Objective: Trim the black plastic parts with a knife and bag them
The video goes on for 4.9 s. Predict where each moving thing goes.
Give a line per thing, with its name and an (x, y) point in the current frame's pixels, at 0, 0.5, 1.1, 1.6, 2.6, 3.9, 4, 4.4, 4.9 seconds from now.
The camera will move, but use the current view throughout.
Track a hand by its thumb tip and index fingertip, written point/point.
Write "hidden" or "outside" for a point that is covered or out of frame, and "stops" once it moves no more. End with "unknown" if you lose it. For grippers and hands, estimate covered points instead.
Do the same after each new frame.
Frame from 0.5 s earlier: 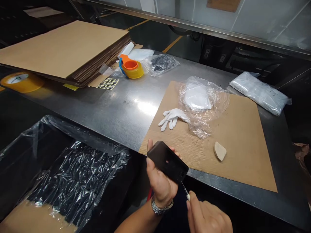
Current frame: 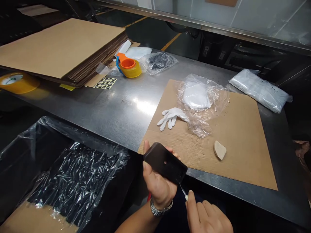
black plastic shell part: (165, 162) (168, 162) (169, 163) (171, 169) (172, 165) (170, 165) (170, 165) (169, 164) (174, 164)
cream-handled trimming knife: hidden (191, 199) (197, 190) (199, 191) (197, 211) (194, 214) (195, 215) (205, 213) (213, 193)
left hand: (145, 158)/(145, 141) (149, 158)/(149, 142) (150, 155)/(152, 140) (150, 169)/(149, 146) (153, 155)/(156, 140) (151, 159)/(152, 142) (150, 161)/(151, 142) (149, 157)/(151, 142) (162, 148)/(166, 138)

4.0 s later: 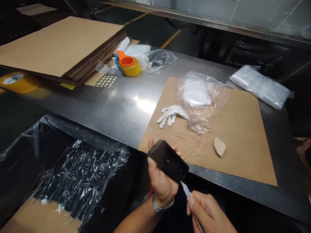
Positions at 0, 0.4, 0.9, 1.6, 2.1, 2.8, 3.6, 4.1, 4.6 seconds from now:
black plastic shell part: (169, 161) (168, 160) (174, 160) (174, 160) (174, 162) (175, 163) (177, 163) (180, 165) (182, 165)
cream-handled trimming knife: (193, 208) (204, 207) (212, 188) (216, 194) (217, 197) (218, 197) (220, 195) (218, 196) (216, 197)
left hand: (149, 156)/(150, 139) (148, 153)/(151, 138) (161, 144)/(165, 135) (160, 147)/(162, 135) (161, 148)/(162, 136) (163, 148)/(164, 136) (167, 146)/(169, 137) (171, 145)/(176, 138) (174, 146)/(176, 138)
right hand: (187, 195)/(187, 217) (199, 188)/(193, 206) (210, 190)/(201, 175) (205, 193)/(203, 179) (205, 194)/(203, 180) (207, 193)/(203, 180) (209, 191)/(205, 178) (208, 188)/(213, 200) (205, 189)/(211, 200)

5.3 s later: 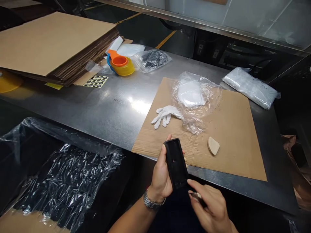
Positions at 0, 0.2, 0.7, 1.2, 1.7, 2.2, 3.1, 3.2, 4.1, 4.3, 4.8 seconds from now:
black plastic shell part: (176, 164) (176, 163) (179, 166) (183, 166) (187, 172) (187, 175) (184, 180) (184, 179) (187, 172) (187, 160) (192, 145)
cream-handled trimming knife: (202, 201) (197, 211) (203, 186) (216, 161) (234, 153) stops
left hand: (166, 145)/(170, 136) (164, 146)/(167, 136) (168, 147)/(173, 138) (177, 149)/(189, 149) (185, 153)/(198, 161) (189, 159)/(196, 167) (186, 159)/(195, 162) (186, 160)/(192, 157) (193, 160)/(190, 149) (195, 147)/(196, 145) (189, 140)/(188, 130)
right hand: (194, 194)/(188, 181) (187, 204)/(179, 193) (189, 183)/(196, 193) (210, 158)/(209, 158) (216, 156)/(212, 150) (178, 192)/(178, 189) (198, 164)/(196, 152) (194, 172)/(197, 153) (200, 151)/(200, 167) (212, 124)/(206, 132) (188, 101)/(188, 98)

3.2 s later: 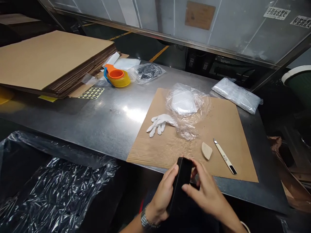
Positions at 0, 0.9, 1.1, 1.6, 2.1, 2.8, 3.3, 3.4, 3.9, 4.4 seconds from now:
black plastic shell part: (180, 186) (182, 179) (182, 167) (187, 151) (187, 153) (187, 153) (187, 153) (187, 153) (193, 158) (191, 169)
small clear plastic bag: hidden hidden hidden (182, 102) (187, 104) (190, 110) (188, 124) (187, 127) (183, 140) (184, 151)
left hand: (180, 166)/(185, 162) (185, 165)/(184, 155) (187, 152)/(189, 151) (183, 146)/(182, 137) (184, 107)/(187, 98) (190, 105)/(190, 107) (186, 121)/(185, 128) (183, 126)/(186, 125) (172, 144)/(177, 145) (181, 154)/(183, 155)
right hand: (188, 176)/(190, 158) (192, 156)/(193, 172) (202, 130)/(198, 137) (180, 109)/(181, 107) (189, 105)/(188, 105) (195, 110)/(195, 114) (192, 120)/(197, 124) (191, 124)/(194, 128) (200, 163)/(197, 167) (199, 173)/(196, 179)

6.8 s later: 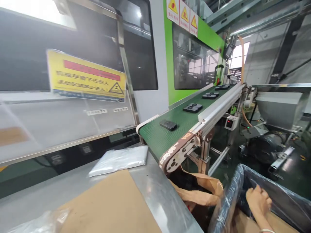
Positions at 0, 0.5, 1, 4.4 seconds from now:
black plastic shell part: (168, 124) (167, 123) outside hidden
right hand: (246, 171)/(245, 166) (157, 122)/(159, 118) unknown

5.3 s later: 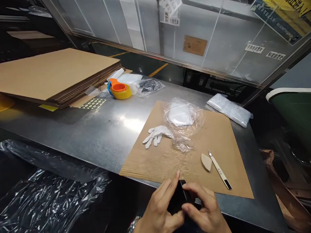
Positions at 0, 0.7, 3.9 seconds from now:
cream-handled trimming knife: (220, 170) (220, 170) outside
black plastic shell part: (178, 199) (181, 198) (154, 181)
left hand: (181, 208)/(180, 173) (180, 204)/(179, 173) (144, 173)/(162, 172)
right hand: (185, 207)/(183, 191) (187, 204)/(185, 195) (158, 221)/outside

